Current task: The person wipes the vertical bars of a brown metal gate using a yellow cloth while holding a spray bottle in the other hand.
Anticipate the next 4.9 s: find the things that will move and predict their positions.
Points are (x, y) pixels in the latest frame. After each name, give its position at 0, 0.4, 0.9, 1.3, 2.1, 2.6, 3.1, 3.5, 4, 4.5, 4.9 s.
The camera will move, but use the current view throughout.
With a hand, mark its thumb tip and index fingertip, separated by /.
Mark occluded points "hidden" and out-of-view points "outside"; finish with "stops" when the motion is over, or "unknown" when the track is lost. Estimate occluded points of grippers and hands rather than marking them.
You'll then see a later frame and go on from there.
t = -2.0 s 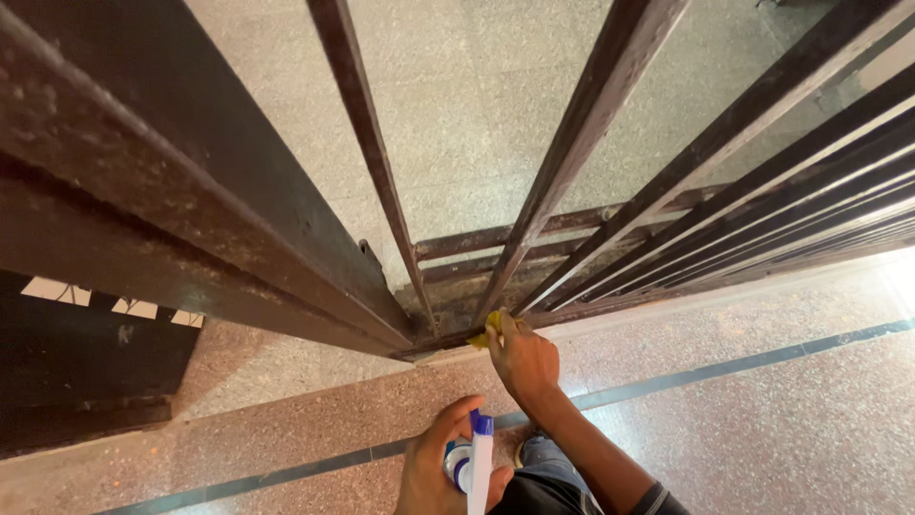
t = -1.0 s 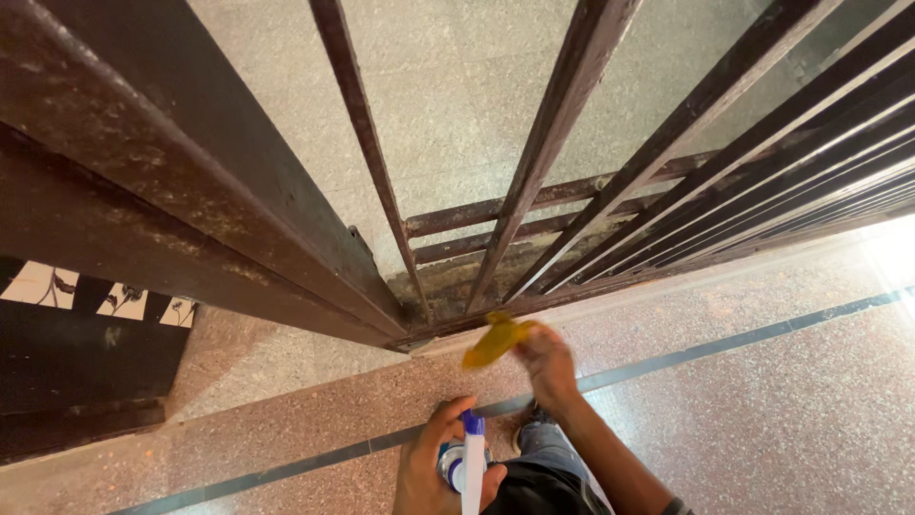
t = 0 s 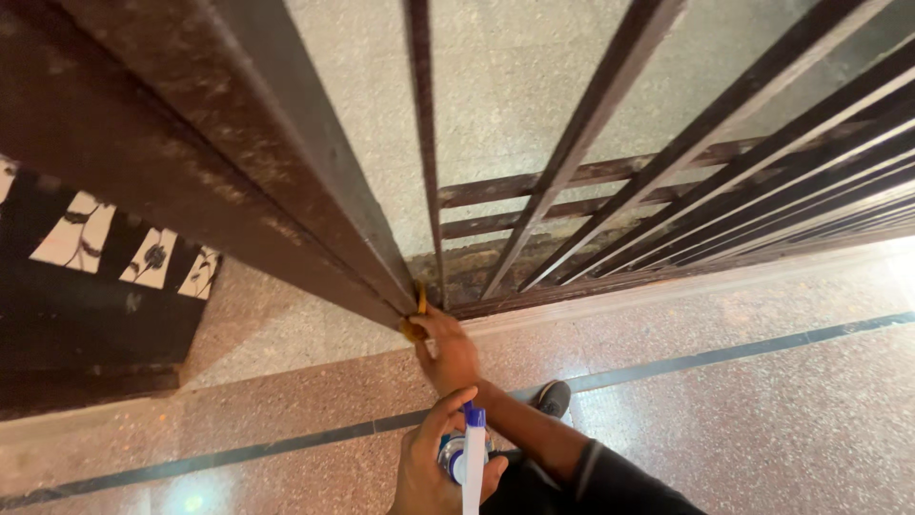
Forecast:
yellow cloth: (415, 322) (447, 345) (510, 330) (608, 369) (727, 246) (703, 247) (810, 239) (729, 222) (751, 217) (798, 225) (770, 218)
spray bottle with white and blue nozzle: (465, 458) (470, 434) (494, 416) (530, 413) (651, 442) (642, 431) (644, 416) (656, 391) (690, 363) (835, 373) (840, 386)
left hand: (500, 463)/(469, 388) (500, 447)/(476, 377) (520, 432)/(507, 361) (561, 425)/(548, 356) (688, 450)/(653, 387) (674, 450)/(642, 381) (673, 424)/(643, 358) (685, 408)/(663, 342) (718, 381)/(707, 313) (871, 387)/(830, 316) (882, 399)/(824, 332)
right hand: (425, 343)/(423, 321) (480, 326)/(475, 325) (523, 322)/(523, 317) (632, 344)/(620, 336) (708, 251)/(713, 238) (707, 257)/(704, 245) (804, 236)/(795, 224) (720, 234)/(719, 231) (731, 219)/(731, 223) (786, 240)/(789, 222) (763, 228)/(758, 229)

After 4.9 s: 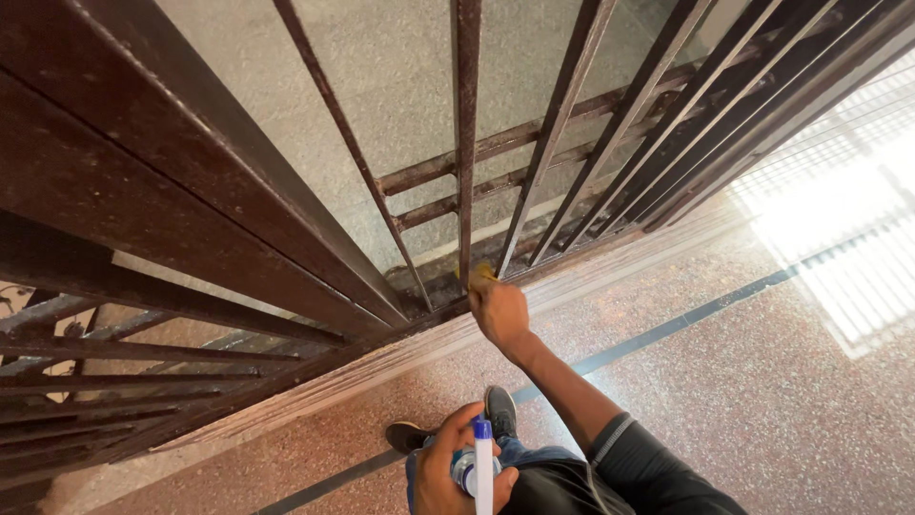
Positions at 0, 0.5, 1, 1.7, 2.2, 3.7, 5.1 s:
yellow cloth: (480, 276) (508, 277) (480, 282) (500, 280) (549, 276) (570, 250) (615, 239)
spray bottle with white and blue nozzle: (476, 468) (463, 467) (461, 471) (443, 469) (444, 473) (452, 468) (449, 466)
left hand: (509, 476)/(476, 407) (496, 471)/(460, 406) (493, 476)/(459, 407) (475, 473)/(445, 407) (476, 475)/(450, 413) (481, 472)/(456, 405) (481, 469)/(456, 404)
right hand: (473, 287)/(474, 288) (512, 286)/(506, 266) (489, 291)/(478, 289) (486, 292)/(478, 279) (533, 285)/(528, 261) (556, 261)/(552, 241) (611, 250)/(604, 236)

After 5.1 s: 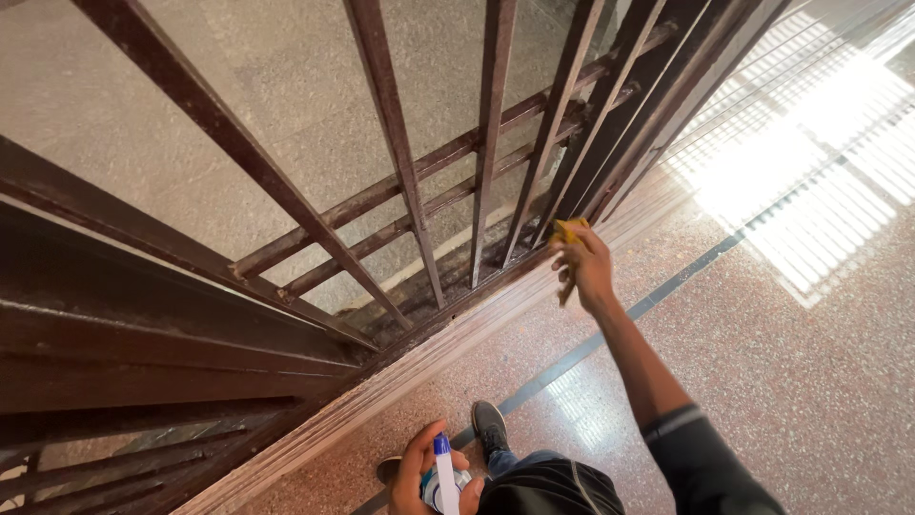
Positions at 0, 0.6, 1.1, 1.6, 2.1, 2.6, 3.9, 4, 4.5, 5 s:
yellow cloth: (569, 233) (544, 230) (543, 244) (527, 270) (529, 254) (507, 272) (481, 299) (477, 298) (465, 311) (491, 294)
spray bottle with white and blue nozzle: (443, 484) (443, 481) (450, 474) (450, 472) (459, 472) (463, 472) (449, 486) (445, 487) (440, 476) (452, 393)
left hand: (476, 481)/(442, 420) (473, 477)/(438, 416) (480, 473)/(445, 412) (483, 466)/(443, 411) (489, 467)/(454, 411) (493, 469)/(453, 409) (478, 478)/(437, 424) (474, 478)/(434, 422) (471, 472)/(430, 412) (480, 375)/(430, 343)
right hand: (568, 245)/(559, 232) (538, 250)/(544, 237) (532, 260)/(532, 244) (528, 273)/(525, 261) (523, 263)/(523, 244) (500, 282)/(500, 264) (469, 324)/(483, 281) (471, 328)/(481, 285) (457, 328)/(454, 294) (483, 320)/(472, 290)

